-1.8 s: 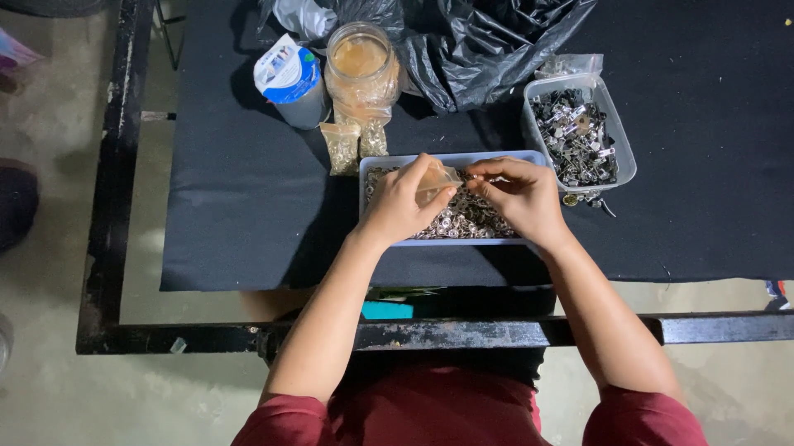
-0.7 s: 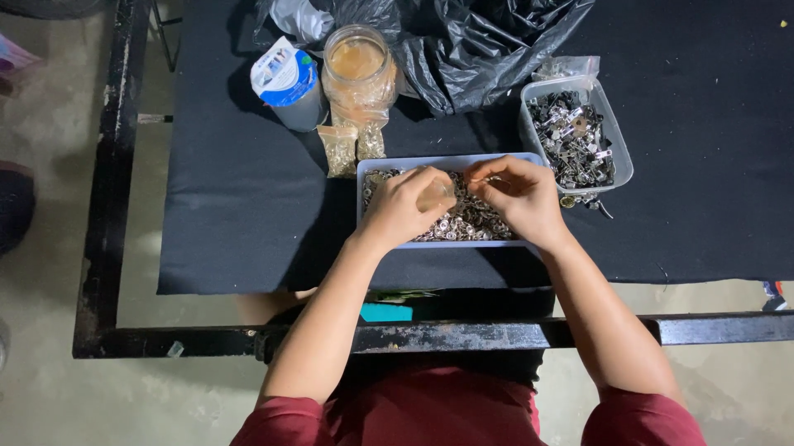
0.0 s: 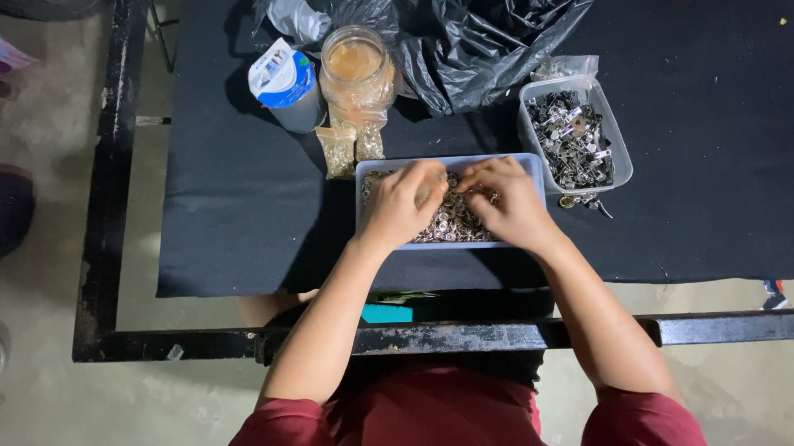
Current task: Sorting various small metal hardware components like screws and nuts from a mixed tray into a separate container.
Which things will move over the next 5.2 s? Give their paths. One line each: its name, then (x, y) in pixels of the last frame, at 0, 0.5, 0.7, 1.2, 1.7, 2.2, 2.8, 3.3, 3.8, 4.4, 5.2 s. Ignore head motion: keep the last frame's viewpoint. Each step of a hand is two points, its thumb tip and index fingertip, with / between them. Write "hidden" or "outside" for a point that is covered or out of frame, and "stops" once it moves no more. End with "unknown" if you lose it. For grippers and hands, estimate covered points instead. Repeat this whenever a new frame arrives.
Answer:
small clear plastic zip bag: (429, 188) (428, 176) (430, 178) (432, 179) (424, 174) (428, 176) (430, 179) (431, 180) (433, 190) (435, 197) (436, 204)
left hand: (440, 185)/(444, 168) (441, 180)/(437, 161) (443, 182)/(440, 163) (443, 187)/(442, 164) (441, 176)/(435, 158) (443, 181)/(437, 162) (443, 183)/(441, 165) (442, 186)/(443, 165) (457, 202)/(444, 179) (454, 207)/(453, 190) (454, 211)/(455, 199)
right hand: (467, 196)/(462, 192) (451, 209)/(446, 200) (458, 199)/(455, 188) (456, 198)/(455, 193) (450, 220)/(447, 204) (449, 230)/(446, 216) (463, 192)/(460, 188) (453, 219)/(445, 216) (460, 194)/(460, 182) (460, 198)/(452, 191) (456, 209)/(455, 194)

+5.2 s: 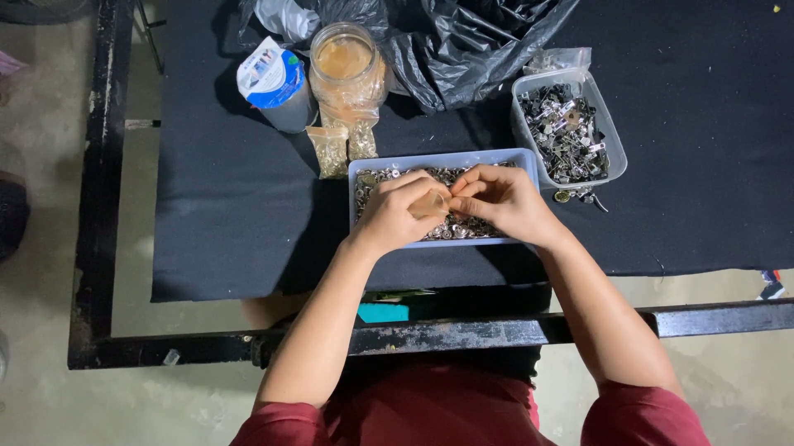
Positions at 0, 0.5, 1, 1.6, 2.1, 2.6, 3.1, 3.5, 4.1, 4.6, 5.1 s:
small clear plastic zip bag: (429, 203) (427, 198) (435, 201) (426, 188) (425, 186) (423, 186) (423, 186) (423, 187) (423, 186) (425, 185) (432, 194)
left hand: (448, 210)/(449, 197) (448, 203)/(443, 189) (450, 212)/(444, 197) (449, 198)/(441, 177) (447, 193)/(439, 177) (447, 192)/(438, 176) (444, 191)/(436, 177) (446, 191)/(436, 176) (444, 190)/(435, 176) (446, 191)/(436, 176) (448, 205)/(441, 186)
right hand: (450, 207)/(449, 192) (451, 189)/(453, 181) (447, 203)/(446, 201) (444, 228)/(440, 198) (448, 205)/(444, 195) (446, 202)/(449, 199) (444, 222)/(440, 212) (444, 211)/(439, 206) (455, 199)/(448, 194) (457, 184)/(455, 175) (449, 192)/(447, 192)

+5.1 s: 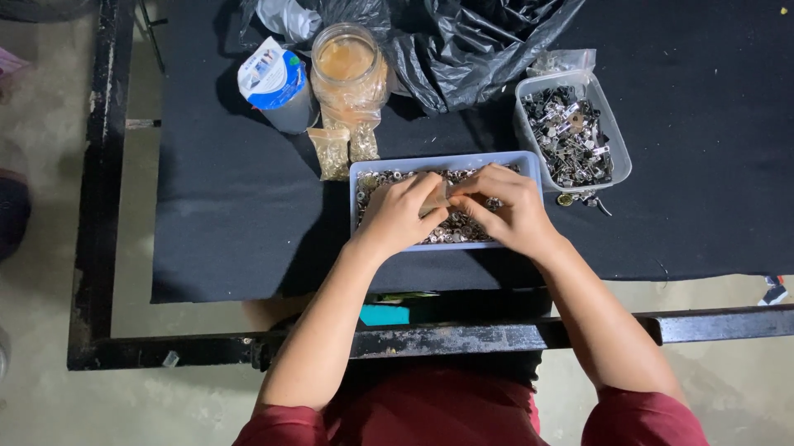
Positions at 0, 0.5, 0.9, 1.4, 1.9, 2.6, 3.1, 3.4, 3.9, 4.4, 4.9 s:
left hand: (450, 208)/(443, 189) (441, 188)/(437, 174) (442, 190)/(438, 177) (444, 190)/(439, 177) (443, 189)/(438, 176) (443, 190)/(438, 175) (443, 190)/(438, 175) (443, 190)/(439, 177) (446, 192)/(442, 178) (446, 195)/(443, 180) (446, 205)/(441, 191)
right hand: (451, 196)/(450, 196) (450, 205)/(448, 190) (448, 213)/(442, 205) (456, 207)/(451, 190) (453, 200)/(453, 193) (458, 193)/(452, 184) (448, 223)/(441, 212) (453, 214)/(449, 203) (453, 195)/(448, 189) (461, 190)/(453, 184) (470, 182)/(463, 177)

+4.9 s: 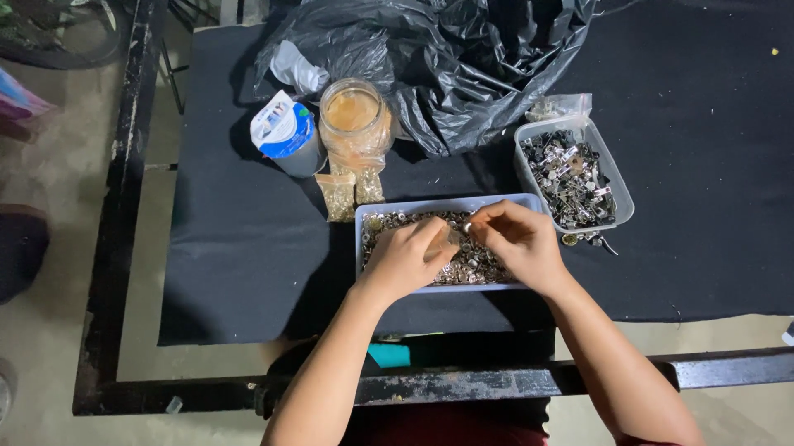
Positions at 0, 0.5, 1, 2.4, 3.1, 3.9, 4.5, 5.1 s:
small clear plastic zip bag: (442, 240) (444, 246) (439, 239) (435, 241) (437, 236) (439, 242) (441, 244) (493, 225)
left hand: (451, 250)/(446, 236) (455, 254)/(444, 245) (446, 245)/(453, 232) (444, 244)/(451, 230) (446, 245)/(450, 226) (452, 251)/(451, 230) (459, 255)/(456, 236) (508, 247)/(497, 189)
right hand: (474, 228)/(467, 225) (462, 243)/(456, 238) (481, 222)/(471, 215) (450, 279)/(448, 250) (465, 237)/(460, 233) (466, 226)/(464, 223) (467, 238)/(464, 227) (495, 248)/(495, 190)

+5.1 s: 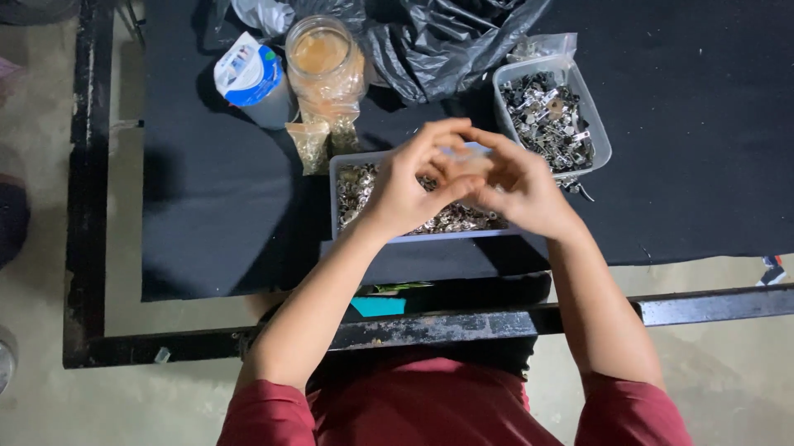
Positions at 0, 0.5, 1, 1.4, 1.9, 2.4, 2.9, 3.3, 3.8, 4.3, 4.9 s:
small clear plastic zip bag: (466, 165) (542, 145) (493, 154) (456, 197) (460, 185) (457, 191) (518, 166) (504, 172) (474, 155) (499, 147) (454, 207)
left hand: (479, 185)/(468, 125) (510, 215)/(507, 177) (446, 183)/(454, 176) (413, 176)/(434, 165) (427, 203)/(434, 182) (427, 189)/(435, 177) (450, 211)/(441, 191) (463, 216)/(463, 199) (438, 187)/(438, 182) (415, 185)/(418, 181) (425, 189)/(424, 194)
right hand: (470, 190)/(469, 130) (525, 142)/(534, 126) (483, 161)/(477, 148) (444, 230)/(449, 181) (445, 218)/(444, 172) (450, 210)/(441, 172) (517, 168)/(494, 184) (467, 182)/(475, 111) (479, 172)/(459, 131) (492, 152)/(490, 119) (453, 224)/(452, 199)

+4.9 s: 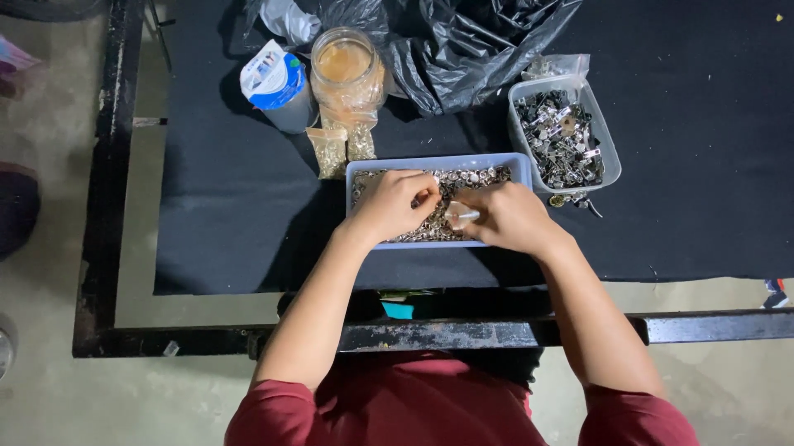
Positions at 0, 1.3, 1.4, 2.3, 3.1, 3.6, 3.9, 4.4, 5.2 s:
small clear plastic zip bag: (462, 216) (468, 194) (469, 188) (498, 191) (501, 185) (498, 185) (495, 184) (487, 185) (463, 188)
left hand: (435, 196)/(434, 201) (454, 192)/(463, 187) (443, 181)/(459, 167) (470, 235)/(471, 221) (462, 219)/(449, 236) (475, 216)/(465, 228) (440, 200)/(450, 190) (392, 227)/(392, 202) (389, 188)/(402, 180)
right hand: (460, 232)/(460, 208) (454, 212)/(479, 204) (454, 204)/(480, 201) (492, 197)/(484, 178) (491, 190)/(495, 153) (486, 191)/(489, 153) (483, 189)/(482, 154) (473, 191)/(472, 161) (463, 206)/(473, 195)

